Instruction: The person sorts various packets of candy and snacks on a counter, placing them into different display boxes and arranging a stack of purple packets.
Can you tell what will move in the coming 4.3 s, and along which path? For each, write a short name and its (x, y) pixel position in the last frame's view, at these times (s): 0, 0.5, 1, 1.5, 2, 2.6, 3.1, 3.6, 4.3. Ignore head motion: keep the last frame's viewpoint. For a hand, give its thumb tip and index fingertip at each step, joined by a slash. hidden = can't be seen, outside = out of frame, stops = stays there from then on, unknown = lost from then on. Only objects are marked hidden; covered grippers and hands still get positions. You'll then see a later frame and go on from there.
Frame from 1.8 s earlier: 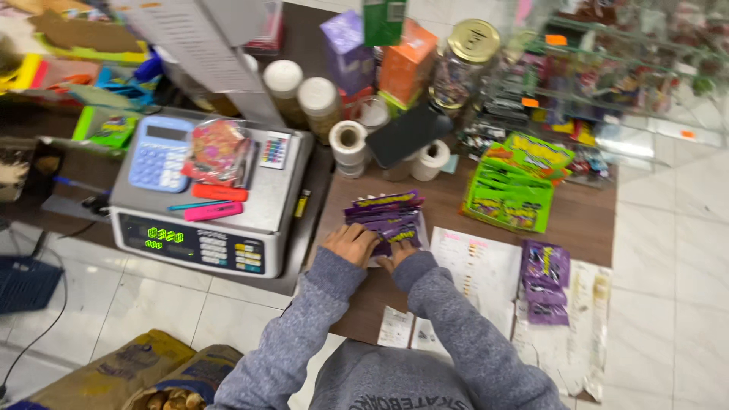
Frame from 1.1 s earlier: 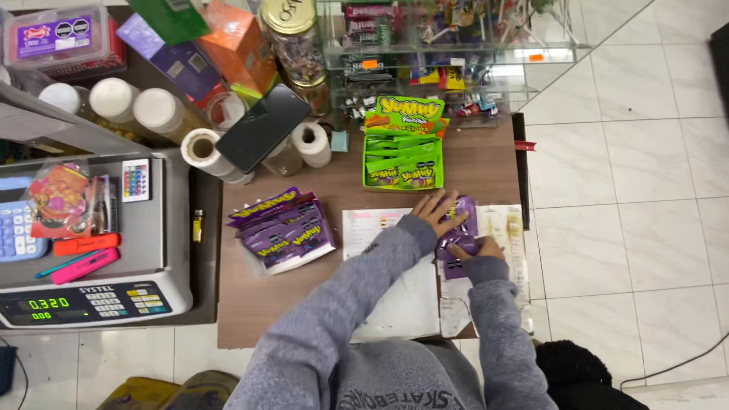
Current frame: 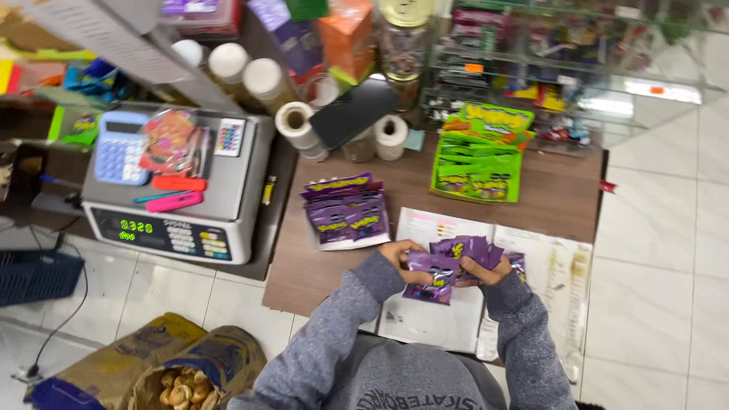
bunch of purple candy packets: (451, 264) (339, 222) (344, 220) (344, 221) (354, 221) (358, 224) (361, 222) hidden hidden
single purple candy packet: (515, 266) (515, 266) (515, 266) (515, 266) (515, 266) (515, 266) (508, 270) (502, 273) (329, 233)
left hand: (435, 279)/(427, 254) (327, 232)/(316, 218) (335, 230)/(335, 222) (327, 227)/(334, 222) (359, 217)/(363, 213) (341, 221)/(348, 218) (347, 244)/(354, 223) (344, 225)/(337, 214) (316, 241)/(321, 233)
right hand: (458, 258)/(460, 245) (365, 215)/(359, 195) (358, 218)/(350, 205) (355, 222)/(355, 205) (351, 215)/(349, 209) (373, 240)/(378, 232) (418, 215)/(418, 201) (492, 280)/(529, 269) (358, 233)/(351, 222)

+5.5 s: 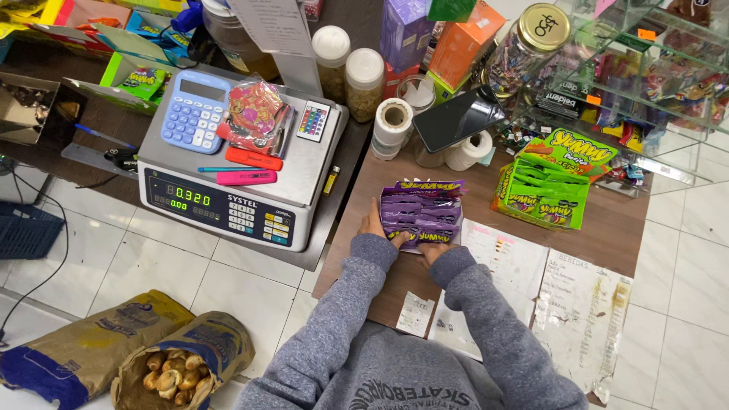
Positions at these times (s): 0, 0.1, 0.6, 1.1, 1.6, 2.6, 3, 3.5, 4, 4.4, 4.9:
purple candy display box: (420, 213) (422, 212) (425, 219) (427, 225) (428, 249) (159, 342) (96, 290) (69, 200) (23, 73) (69, 82) (110, 96)
black box of chocolates: (32, 112) (32, 112) (32, 112) (32, 112) (32, 112) (32, 112) (32, 112) (32, 112) (51, 132) (32, 145) (50, 156)
left hand: (408, 236)/(374, 199) (409, 236)/(375, 199) (382, 210)/(375, 208) (396, 210)/(388, 206) (376, 249)/(377, 237) (132, 310)/(159, 287) (70, 242)/(131, 231) outside (36, 182)/(46, 160) (6, 190)/(11, 172) (15, 202)/(24, 184)
right hand: (420, 261)/(419, 251) (421, 258)/(420, 242) (467, 224)/(468, 223) (456, 227)/(458, 232) (456, 245)/(451, 216) (232, 268)/(202, 259) (171, 222)/(161, 225) (128, 199)/(136, 205) (98, 91)/(102, 95) (132, 99)/(143, 98) (169, 109)/(176, 116)

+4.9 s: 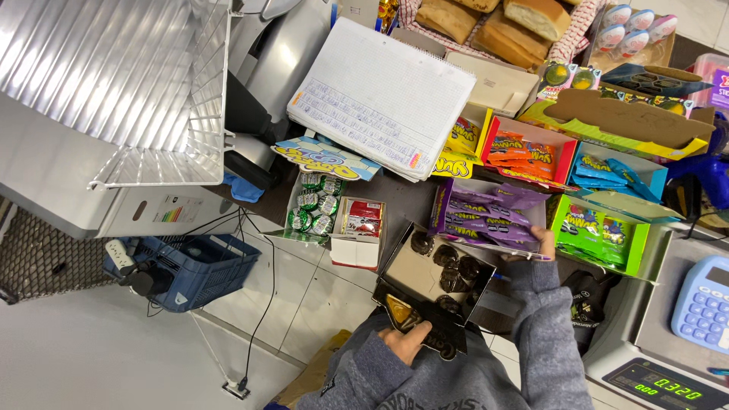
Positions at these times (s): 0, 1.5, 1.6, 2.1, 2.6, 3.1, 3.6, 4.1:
purple candy display box: (492, 218) (422, 189) stops
black box of chocolates: (434, 282) (434, 277) (432, 275) (422, 266) (425, 263) (415, 260) stops
blue ballpoint pen: hidden hidden hidden (518, 286) (527, 284) (545, 292) hidden hidden
left hand: (418, 339)/(430, 323) (423, 335)/(432, 314) (422, 337)/(429, 313) (419, 325)/(429, 300) (444, 351)/(450, 324) (530, 342)/(538, 304) (487, 291)/(505, 277) (526, 291)/(536, 289)
right hand: (533, 226)/(525, 226) (498, 253)/(495, 241) (501, 266)/(496, 250) (496, 300)/(492, 276) (500, 310)/(507, 283) (550, 332)/(556, 308) (521, 311)/(518, 283) (530, 308)/(534, 286)

